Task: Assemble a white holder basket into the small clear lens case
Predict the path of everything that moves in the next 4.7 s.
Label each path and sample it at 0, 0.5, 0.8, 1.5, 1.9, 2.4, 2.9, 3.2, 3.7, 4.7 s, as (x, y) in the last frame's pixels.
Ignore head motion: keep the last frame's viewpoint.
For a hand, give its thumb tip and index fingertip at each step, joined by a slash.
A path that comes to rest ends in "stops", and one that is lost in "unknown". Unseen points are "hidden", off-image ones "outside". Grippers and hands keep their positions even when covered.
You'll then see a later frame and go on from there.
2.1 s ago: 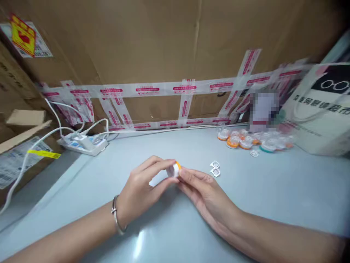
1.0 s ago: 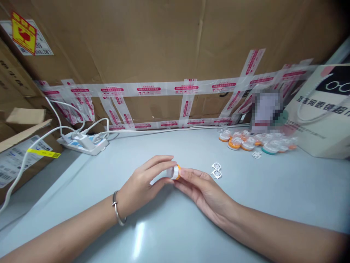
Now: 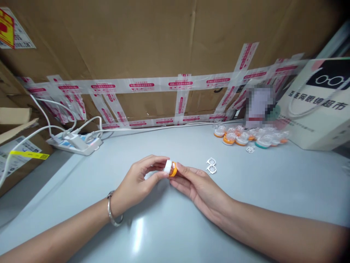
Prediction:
orange and white lens case base: (171, 169) (171, 169) (170, 169) (170, 174) (170, 174) (168, 172) (162, 167) (163, 167) (162, 168) (156, 167)
white lens holder center frame: (250, 150) (250, 150) (250, 150) (250, 150) (250, 150) (250, 150) (250, 150) (250, 150) (229, 154) (157, 167)
left hand: (167, 172)/(172, 162) (168, 173)/(172, 162) (167, 176)/(172, 163) (165, 179)/(172, 166) (166, 182)/(173, 167) (168, 178)/(179, 165) (164, 172)/(167, 162) (163, 175)/(168, 161) (163, 174)/(168, 164) (160, 167)/(163, 167)
right hand: (178, 163)/(171, 166) (177, 165)/(171, 167) (177, 165)/(170, 168) (177, 167)/(168, 171) (176, 172)/(168, 172) (173, 169)/(167, 172) (200, 134)/(202, 140) (249, 135)/(250, 137) (257, 152)/(254, 153) (161, 160)/(164, 153)

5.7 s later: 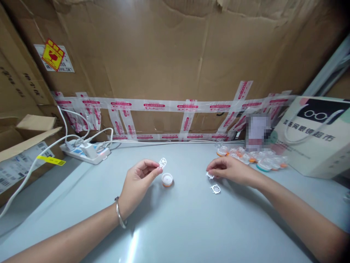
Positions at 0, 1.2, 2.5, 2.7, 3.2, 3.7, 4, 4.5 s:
white lens holder center frame: (162, 163) (166, 169) (168, 171) (168, 170) (168, 167) (192, 155) (205, 143) (197, 153)
white slotted basket flap: (210, 175) (171, 167) (172, 170) (172, 170) (171, 165) (186, 151) (198, 139) (187, 149)
white slotted basket flap: (215, 189) (215, 189) (215, 189) (215, 189) (215, 189) (215, 189) (215, 189) (201, 184)
left hand: (162, 169)/(160, 168) (162, 175)/(170, 166) (161, 179)/(169, 181) (162, 180)/(170, 180) (163, 175)/(170, 176) (176, 182)/(179, 169) (205, 195)/(213, 184) (214, 191)/(221, 186)
right hand: (207, 173)/(209, 174) (173, 166)/(168, 163) (173, 170)/(173, 159) (174, 169)/(174, 159) (173, 168)/(171, 161) (191, 147)/(188, 144) (204, 136)/(200, 135) (191, 149)/(186, 145)

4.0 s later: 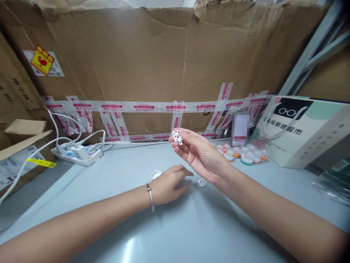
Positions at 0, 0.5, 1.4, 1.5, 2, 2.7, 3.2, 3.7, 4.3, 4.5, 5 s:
white lens holder center frame: (177, 137) (170, 146) (155, 164) (155, 165) (155, 168) (157, 165) (160, 163) (161, 162) stops
white slotted basket flap: (177, 135) (169, 145) (154, 164) (154, 164) (155, 167) (157, 165) (159, 163) (161, 161) stops
white slotted basket flap: (202, 183) (187, 177) (147, 162) (148, 164) (150, 168) (152, 165) (158, 163) (159, 162) (158, 161) (158, 161) (161, 160)
left hand: (189, 187)/(197, 177) (198, 184)/(205, 179) (144, 171)/(143, 162) (147, 174)/(147, 164) (151, 175)/(152, 166) (152, 172)/(157, 163) (160, 167)/(164, 165) (163, 167)/(165, 157) (163, 163)/(167, 162) (162, 163)/(168, 163) (162, 168)/(166, 153)
right hand: (182, 132)/(178, 131) (172, 145)/(169, 142) (158, 165)/(155, 159) (157, 168)/(155, 160) (155, 172)/(159, 166) (158, 168)/(164, 162) (163, 158)/(159, 161) (163, 162)/(160, 164) (164, 159)/(159, 163) stops

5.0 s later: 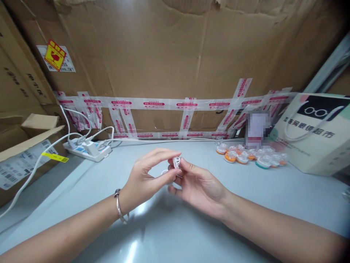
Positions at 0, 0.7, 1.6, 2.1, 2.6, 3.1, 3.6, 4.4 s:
orange and white lens case base: (165, 175) (165, 175) (165, 175) (165, 175) (167, 176) (170, 173) (171, 165) (175, 148)
white lens holder center frame: (177, 162) (178, 164) (176, 158) (173, 156) (165, 154) (164, 161) (169, 158) (173, 133)
white slotted basket flap: (176, 161) (178, 164) (175, 156) (172, 155) (165, 153) (167, 154) (168, 156) (172, 130)
white slotted basket flap: (178, 162) (179, 164) (175, 159) (171, 157) (165, 155) (167, 156) (168, 157) (172, 132)
left hand: (177, 170)/(182, 154) (179, 172)/(187, 155) (175, 163)/(176, 148) (172, 158)/(176, 149) (164, 153)/(169, 148) (168, 164)/(171, 160) (169, 159)/(170, 151) (170, 139)/(176, 124)
right hand: (180, 158)/(174, 162) (181, 161)/(179, 165) (180, 162)/(184, 162) (175, 172)/(182, 158) (167, 189)/(168, 172) (170, 178)/(170, 173) (171, 172)/(169, 163) (176, 162)/(180, 142)

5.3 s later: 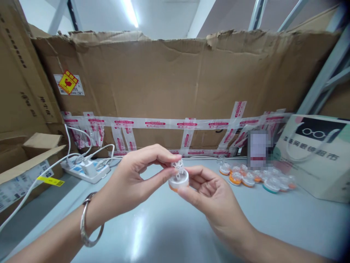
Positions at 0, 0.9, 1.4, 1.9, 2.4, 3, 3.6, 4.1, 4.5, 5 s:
orange and white lens case base: (179, 181) (178, 176) (182, 175) (183, 185) (182, 195) (185, 202) (182, 196) (184, 190) (181, 194) (180, 199)
white lens holder center frame: (178, 168) hidden hidden hidden hidden hidden hidden (168, 184) (172, 179) (173, 191)
left hand: (175, 172)/(182, 163) (174, 184)/(185, 176) (176, 183)/(190, 176) (180, 192)/(191, 187) (183, 203)/(188, 188) (189, 209)/(193, 193) (182, 205)/(186, 193) (172, 187)/(176, 182) (170, 180)/(172, 180) (175, 188)/(179, 187)
right hand: (178, 190)/(180, 173) (180, 182)/(180, 167) (179, 183)/(186, 165) (185, 186)/(182, 176) (187, 195)/(188, 187) (188, 200)/(183, 186) (187, 194)/(185, 188) (186, 189)/(189, 185) (184, 193)/(182, 189) (183, 194)/(179, 192)

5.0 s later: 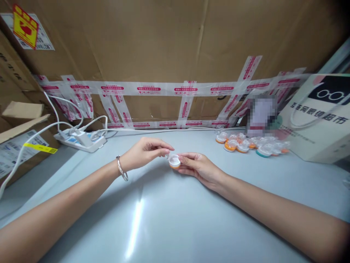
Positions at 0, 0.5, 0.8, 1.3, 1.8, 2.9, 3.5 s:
white lens holder center frame: (168, 155) (172, 159) (172, 157) (173, 154) (170, 164) (170, 162) (169, 160)
white slotted basket flap: hidden hidden hidden (173, 152) (170, 163) (170, 161) (169, 159)
white slotted basket flap: hidden hidden hidden (173, 154) (170, 164) (170, 162) (169, 160)
clear lens case cover: hidden hidden hidden hidden hidden (222, 115) (172, 148)
left hand: (169, 152)/(173, 151) (175, 155)/(174, 155) (176, 158)/(173, 159) (176, 163)/(177, 148) (172, 170)/(173, 162) stops
right hand: (178, 157)/(174, 156) (176, 159)/(173, 160) (176, 159)/(174, 158) (177, 157)/(176, 157) (169, 167)/(171, 163) (215, 118)/(216, 115) (175, 155)/(165, 147)

